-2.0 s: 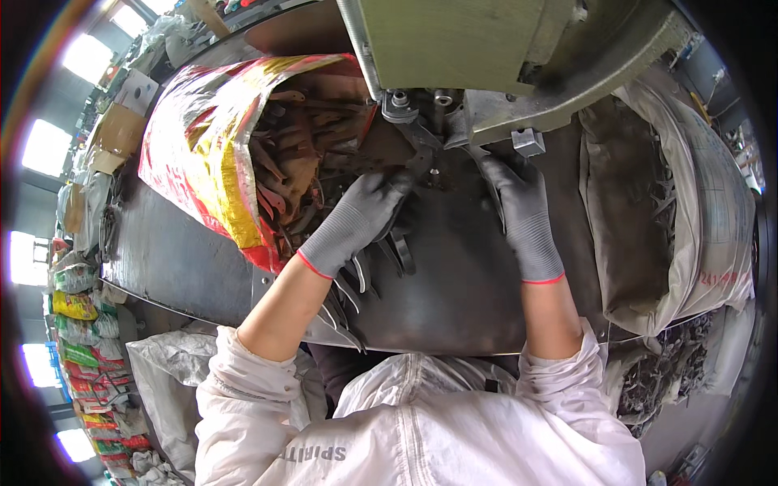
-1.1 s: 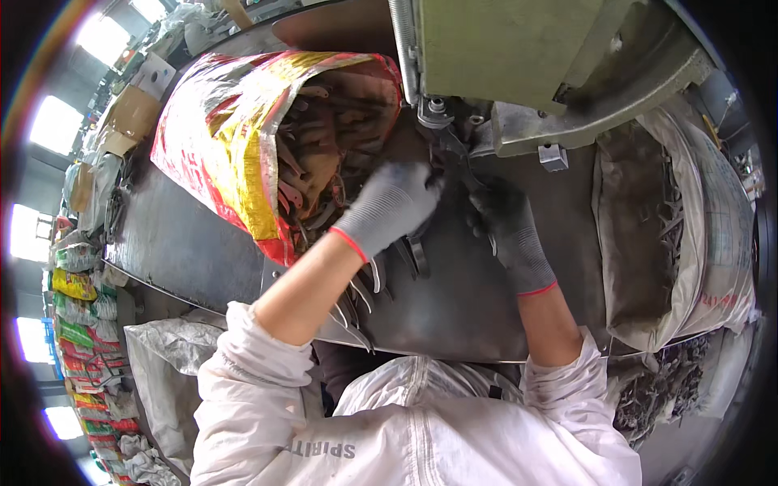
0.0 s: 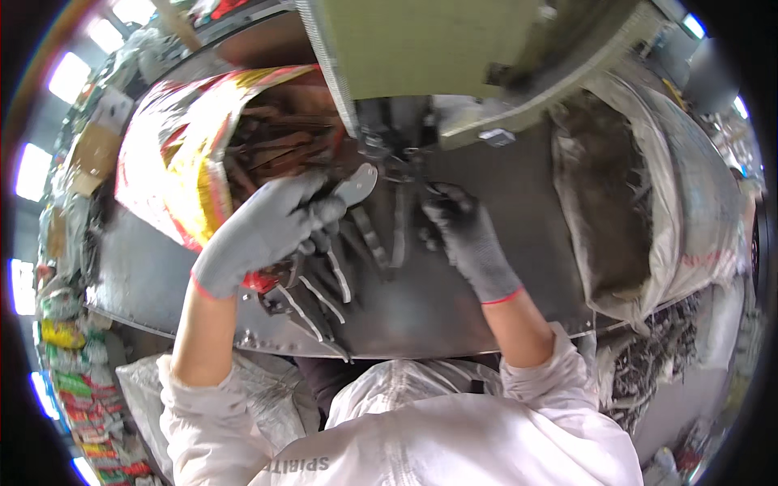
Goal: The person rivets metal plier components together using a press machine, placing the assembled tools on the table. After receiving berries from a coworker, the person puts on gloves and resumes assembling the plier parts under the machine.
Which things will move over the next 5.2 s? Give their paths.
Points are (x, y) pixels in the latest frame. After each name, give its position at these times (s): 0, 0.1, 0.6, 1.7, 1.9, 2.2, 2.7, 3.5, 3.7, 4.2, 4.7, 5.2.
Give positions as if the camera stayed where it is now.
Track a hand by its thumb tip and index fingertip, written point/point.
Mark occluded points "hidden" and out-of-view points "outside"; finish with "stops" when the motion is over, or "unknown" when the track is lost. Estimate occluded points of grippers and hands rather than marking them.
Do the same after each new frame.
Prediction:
locking plier body with jaws: (421, 188) (403, 186) hidden (355, 265) (355, 265) (355, 265) (355, 265) hidden hidden hidden hidden hidden
steel plier handle: (348, 192) (412, 203) (387, 214) (394, 180) (389, 181) (387, 208) (407, 223) hidden hidden hidden hidden hidden
locking plier body with jaws: hidden hidden hidden (426, 177) (418, 178) (420, 178) (424, 193) hidden hidden hidden hidden hidden
steel plier handle: hidden hidden hidden hidden hidden hidden hidden (384, 205) (392, 203) (389, 205) (384, 198) (384, 189)
locking plier body with jaws: hidden hidden hidden hidden hidden hidden hidden hidden hidden hidden (610, 186) (523, 169)
left hand: (341, 205)/(332, 201) (402, 216)/(398, 221) (385, 223)/(391, 218) (384, 208)/(399, 181) (370, 207)/(374, 189) (267, 149)/(271, 137) (271, 161)/(281, 135) (394, 221)/(384, 212) (388, 212)/(382, 209) (387, 214)/(381, 209) (385, 210)/(379, 206) (371, 209)/(375, 200)
right hand: (429, 203)/(425, 191) (422, 204)/(417, 192) (616, 169)/(611, 151) (421, 171)/(420, 166) (415, 180)/(414, 178) (422, 185)/(419, 182) (426, 199)/(422, 189) (567, 174)/(590, 174) (627, 182)/(653, 176) (633, 188)/(645, 178) (599, 219)/(608, 192) (536, 190)/(533, 170)

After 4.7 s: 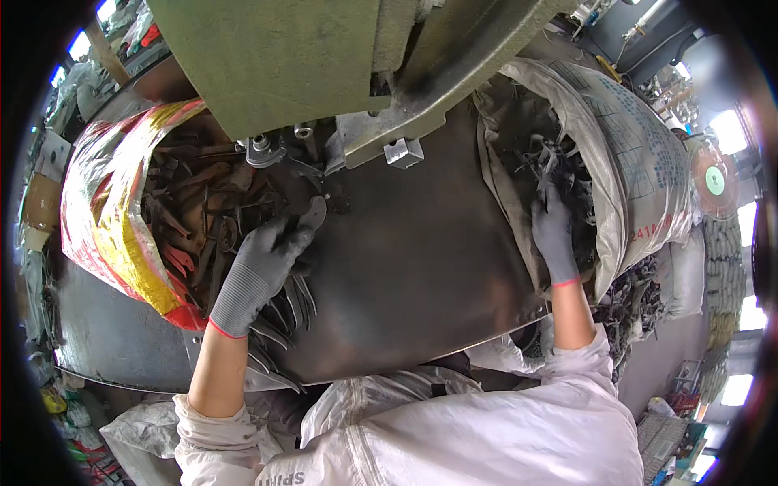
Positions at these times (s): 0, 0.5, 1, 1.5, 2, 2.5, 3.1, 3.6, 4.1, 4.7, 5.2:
steel plier handle: (309, 220) (308, 209) (314, 194) (313, 225) (344, 238) hidden hidden hidden hidden hidden hidden
locking plier body with jaws: (547, 170) (450, 169) (351, 196) (345, 194) (359, 205) hidden hidden hidden hidden hidden hidden
steel plier handle: hidden hidden hidden hidden (210, 169) (345, 226) (287, 213) (312, 200) (328, 228) (341, 231) (337, 237)
steel plier handle: hidden hidden hidden hidden hidden hidden hidden hidden hidden (203, 155) (284, 221)
left hand: (311, 232)/(305, 228) (298, 233)/(301, 221) (305, 210)/(314, 198) (195, 179)/(195, 171) (209, 188)/(194, 166) (343, 255)/(329, 237) (300, 240)/(286, 229) (309, 217)/(308, 203) (231, 161)/(223, 159) (203, 166)/(193, 158) (295, 257)/(271, 219)
right hand: (539, 204)/(546, 176) (466, 188)/(461, 168) (349, 194)/(342, 183) (353, 206)/(349, 193) (361, 217)/(356, 203) (353, 231)/(347, 213) (508, 159)/(510, 135) (346, 190)/(338, 179) (351, 200)/(347, 197) (354, 204)/(352, 198) (351, 210)/(347, 210)

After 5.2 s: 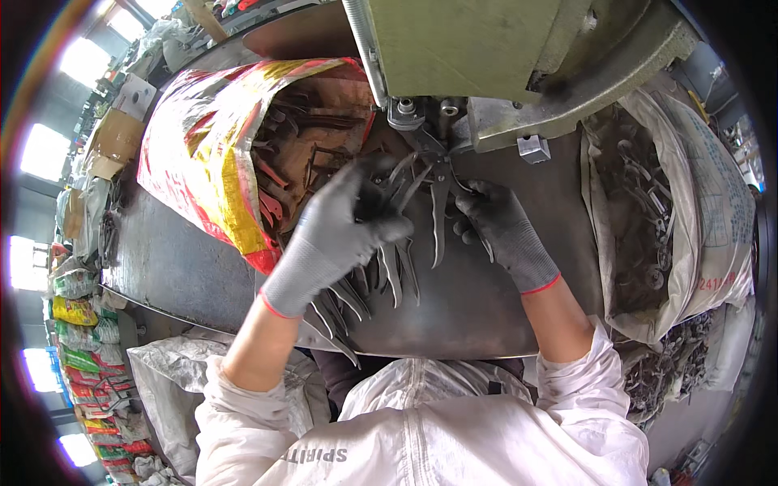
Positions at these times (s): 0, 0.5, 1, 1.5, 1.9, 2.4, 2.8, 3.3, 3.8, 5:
steel plier handle: (439, 216) (425, 226) hidden hidden hidden hidden hidden hidden hidden hidden
steel plier handle: (399, 188) (405, 212) (417, 206) (405, 168) (417, 169) (419, 174) (420, 182) (435, 210) (439, 222) (439, 235)
locking plier body with jaws: hidden hidden hidden (515, 184) (485, 166) (465, 171) (455, 175) (460, 183) (461, 192) (469, 192)
steel plier handle: hidden hidden hidden hidden hidden hidden hidden hidden (343, 103) (428, 201)
left hand: (403, 223)/(384, 184) (419, 245)/(414, 229) (441, 229)/(429, 207) (407, 194)/(398, 185) (416, 171)/(409, 171) (421, 184)/(420, 175) (417, 199)/(411, 194) (318, 108)/(325, 98) (337, 121)/(332, 92) (420, 231)/(409, 219)
right hand: (459, 194)/(452, 194) (452, 200)/(448, 189) (615, 163)/(615, 152) (511, 173)/(510, 151) (482, 162)/(473, 153) (466, 173)/(458, 160) (453, 173)/(449, 162) (461, 192)/(457, 178) (463, 211)/(461, 191) (462, 209)/(463, 186)

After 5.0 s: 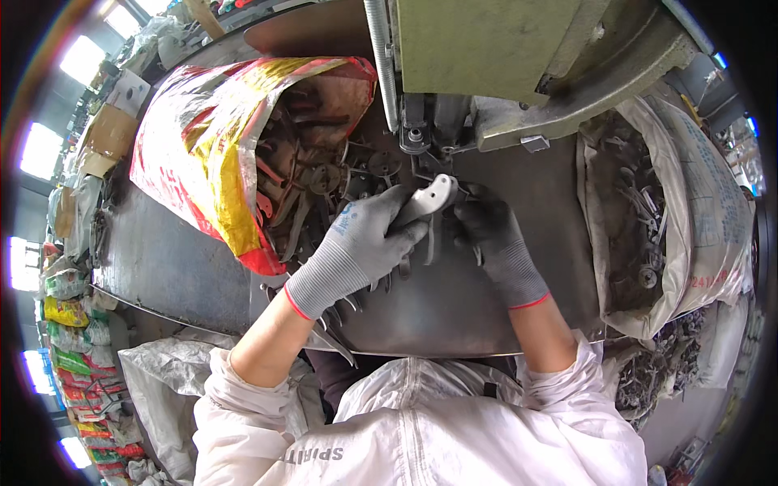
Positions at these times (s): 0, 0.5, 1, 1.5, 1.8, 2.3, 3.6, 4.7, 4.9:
steel plier handle: (424, 203) (436, 212) (382, 230) (380, 223) (380, 222) (477, 236) (428, 211) (429, 222) (438, 222)
locking plier body with jaws: hidden hidden hidden hidden hidden (586, 174) (451, 180) (452, 192) (458, 192)
steel plier handle: hidden hidden hidden hidden hidden hidden hidden (341, 147) (367, 201)
left hand: (417, 233)/(406, 221) (404, 232)/(414, 197) (376, 231)/(384, 206) (372, 224)/(376, 202) (385, 221)/(381, 202) (450, 246)/(464, 218) (343, 128)/(333, 120) (331, 162)/(336, 124) (352, 224)/(359, 177)
right hand: (456, 212)/(456, 189) (442, 140)/(448, 128) (660, 130)/(660, 131) (617, 89)/(618, 83) (618, 178)/(633, 160) (600, 183)/(597, 166) (455, 186)/(450, 179) (453, 199)/(447, 195) (458, 200)/(452, 194)

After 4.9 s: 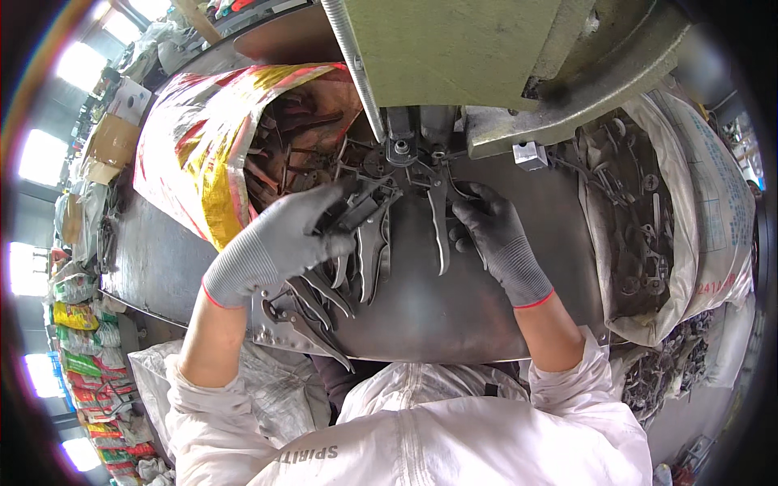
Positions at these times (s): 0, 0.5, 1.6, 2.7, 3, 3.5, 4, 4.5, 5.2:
steel plier handle: (362, 209) (413, 190) (416, 177) (424, 203) (446, 222) (425, 233) hidden hidden hidden
locking plier body with jaws: hidden hidden (461, 176) (456, 187) (464, 194) (426, 190) hidden hidden hidden
bunch of assembled locking pliers: (340, 258) (340, 258) (340, 258) (340, 258) (340, 258) (340, 258) (340, 228) (325, 221) (382, 294)
left hand: (347, 234)/(353, 185) (403, 227)/(396, 217) (406, 186)/(405, 179) (378, 229)/(388, 211) (343, 295)/(323, 260) (305, 332)/(252, 309) (298, 274)/(278, 254) (283, 253)/(283, 235) (362, 373)/(324, 322)
right hand: (459, 203)/(453, 197) (537, 196)/(532, 169) (454, 181)/(451, 165) (456, 198)/(453, 184) (462, 201)/(457, 190) (433, 212)/(427, 189) (384, 190)/(374, 177) (356, 172)/(333, 171) (461, 306)/(416, 266)

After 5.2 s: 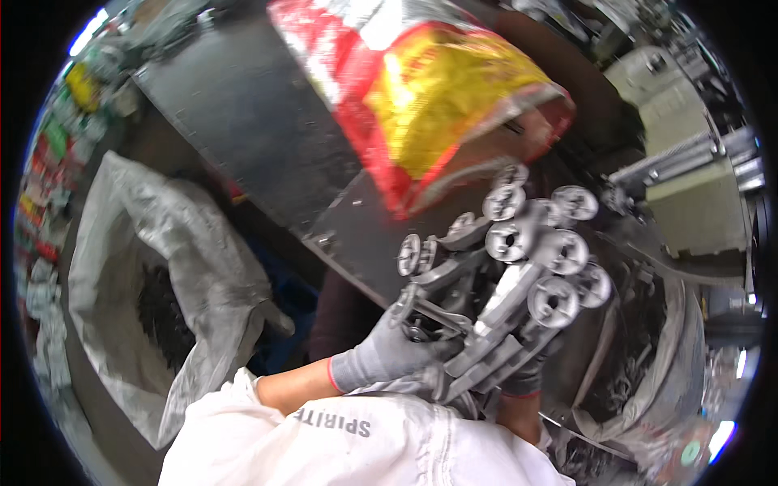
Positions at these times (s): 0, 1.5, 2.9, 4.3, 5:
steel plier handle: hidden (524, 185) (536, 247) hidden hidden
locking plier body with jaws: hidden (621, 306) (565, 252) hidden hidden
steel plier handle: hidden hidden hidden (532, 259) (524, 216)
locking plier body with jaws: hidden hidden hidden (618, 385) (590, 310)
grey woven sack of parts: (642, 358) (642, 358) (642, 358) (645, 376) (660, 374)
left hand: (458, 345)/(452, 279) (522, 206)/(528, 185) (513, 132)/(503, 111) (531, 262)/(518, 266) (515, 226)/(515, 223)
right hand: (557, 337)/(531, 289) (617, 326)/(627, 312) (567, 260)/(564, 250) (633, 377)/(637, 367) (604, 309)/(610, 295)

